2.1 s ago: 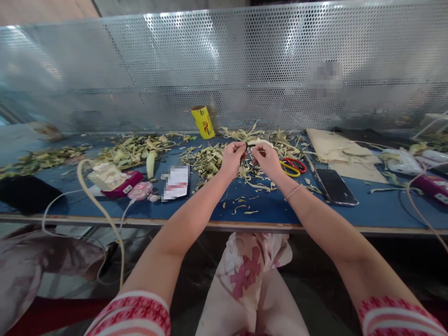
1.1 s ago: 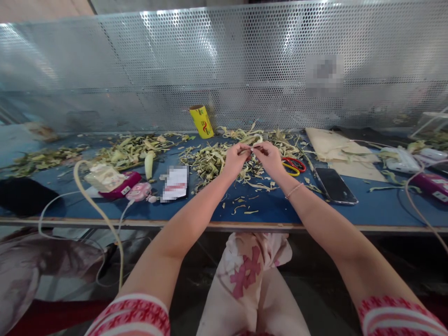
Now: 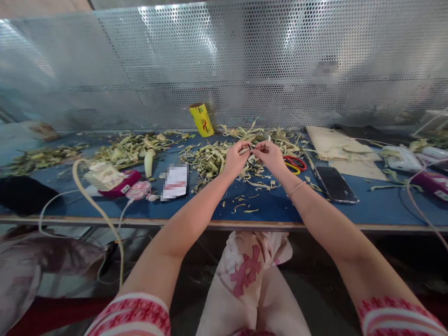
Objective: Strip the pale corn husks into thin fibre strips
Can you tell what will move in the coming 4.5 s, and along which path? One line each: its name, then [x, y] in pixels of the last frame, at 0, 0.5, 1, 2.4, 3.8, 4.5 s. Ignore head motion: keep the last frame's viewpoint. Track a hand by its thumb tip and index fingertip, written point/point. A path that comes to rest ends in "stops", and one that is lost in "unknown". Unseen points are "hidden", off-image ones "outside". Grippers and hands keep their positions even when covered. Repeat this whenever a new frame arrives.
right hand: [249, 150]/[256, 148] [253, 151]/[254, 150] [256, 155]/[255, 154] stops

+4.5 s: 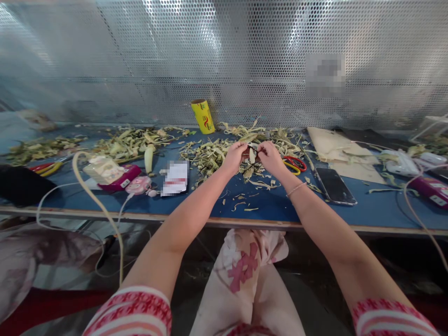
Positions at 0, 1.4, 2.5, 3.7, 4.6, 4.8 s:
pale corn husk piece with a black tie: [252, 154] [257, 156] [249, 159] [246, 169] [257, 148] [257, 148]
left hand: [248, 145]/[246, 148] [249, 145]/[250, 148] [254, 144]/[245, 149] [248, 159]/[243, 161] [251, 149]/[248, 143] [250, 146]/[249, 143]
right hand: [259, 154]/[259, 152] [256, 150]/[261, 150] [248, 154]/[261, 161] [245, 174]/[261, 172] [257, 148]/[253, 149] [259, 150]/[252, 148]

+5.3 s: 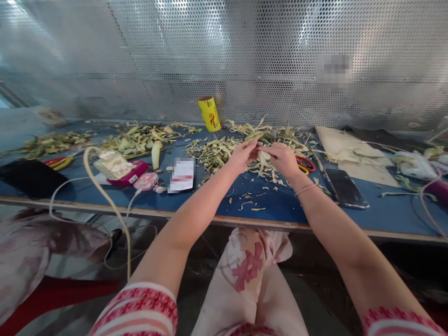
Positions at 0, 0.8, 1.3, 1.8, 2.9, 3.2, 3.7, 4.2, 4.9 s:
left hand: [260, 140]/[260, 145] [261, 147]/[260, 150] [260, 147]/[258, 152] [264, 148]/[260, 153] [267, 153]/[265, 155] [262, 150]/[264, 150] [261, 146]/[263, 147] stops
right hand: [267, 152]/[257, 150] [266, 158]/[256, 158] [267, 160]/[255, 158] [267, 151]/[262, 152] [270, 147]/[267, 148] [265, 149]/[265, 149] [266, 148]/[263, 148] [267, 149]/[264, 149] [267, 149]/[267, 148]

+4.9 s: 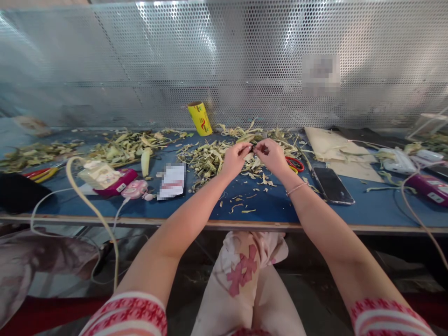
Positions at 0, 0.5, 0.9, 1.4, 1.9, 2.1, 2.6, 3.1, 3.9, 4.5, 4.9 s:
pale corn husk piece with a black tie: [252, 155] [253, 156] [252, 156] [253, 156] [254, 157] [253, 157] [256, 151] [259, 150] [256, 154] [254, 156] [264, 145]
left hand: [250, 148]/[252, 146] [252, 151]/[250, 144] [251, 151]/[249, 146] [254, 146]/[254, 148] [255, 148]/[253, 150] [254, 150]/[252, 151] [249, 151]/[250, 151] [249, 156]/[249, 157] [254, 148]/[249, 159] [245, 156]/[244, 160] [248, 146]/[246, 158]
right hand: [256, 151]/[256, 150] [257, 149]/[254, 151] [255, 150]/[253, 153] [257, 150]/[257, 151] [258, 150]/[258, 151] [255, 151]/[254, 148] [257, 138]/[259, 146] [260, 137]/[263, 144] [253, 143]/[257, 148] [252, 141]/[259, 151] [259, 139]/[267, 145]

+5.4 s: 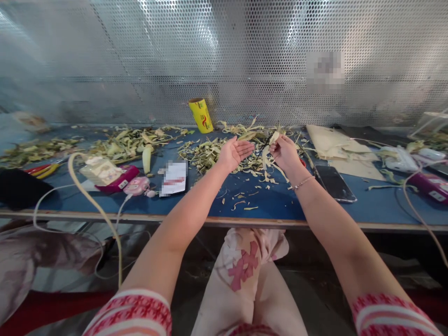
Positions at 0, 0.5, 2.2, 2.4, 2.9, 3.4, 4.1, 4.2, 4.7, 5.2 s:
pale corn husk piece with a black tie: [274, 139] [272, 140] [239, 140] [240, 136] [240, 132] [231, 132] [241, 134] [240, 133] [248, 143] [248, 146]
red and yellow handled scissors: [299, 162] [299, 162] [284, 163] [284, 163] [284, 163] [283, 152] [262, 152] stops
left hand: [237, 135]/[248, 143] [251, 146]/[254, 150] [247, 144]/[247, 146] [246, 145]/[248, 143] [236, 140]/[238, 137] [225, 139]/[228, 137] [235, 141]/[234, 138] [235, 142]/[235, 138] [242, 146]/[243, 143] [242, 144]/[241, 148]
right hand: [272, 134]/[278, 140] [272, 130]/[277, 139] [279, 161]/[279, 156] [280, 166]/[283, 162] [281, 158]/[287, 154] [284, 154]/[288, 152] [261, 157]/[266, 145] [260, 157]/[266, 146] [257, 158]/[264, 148] [255, 158]/[263, 154]

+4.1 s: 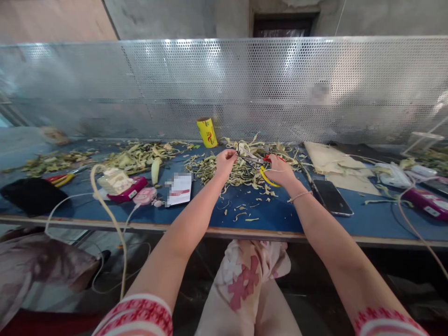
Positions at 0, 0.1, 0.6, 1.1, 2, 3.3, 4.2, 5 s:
pale corn husk piece with a black tie: [243, 149] [243, 149] [249, 157] [249, 160] [248, 162] [248, 161] [239, 155] [240, 158]
left hand: [237, 155]/[237, 153] [238, 156]/[237, 153] [244, 160]/[245, 157] [244, 159]/[243, 162] [245, 158]/[243, 158] [245, 159]/[243, 160] [233, 154]/[236, 153] [236, 156]/[241, 158]
right hand: [261, 170]/[266, 160] [260, 170]/[266, 161] [258, 172]/[264, 162] [256, 171]/[264, 168] [254, 172]/[265, 172] [258, 172]/[267, 169] [257, 173]/[265, 167] [255, 174]/[267, 172]

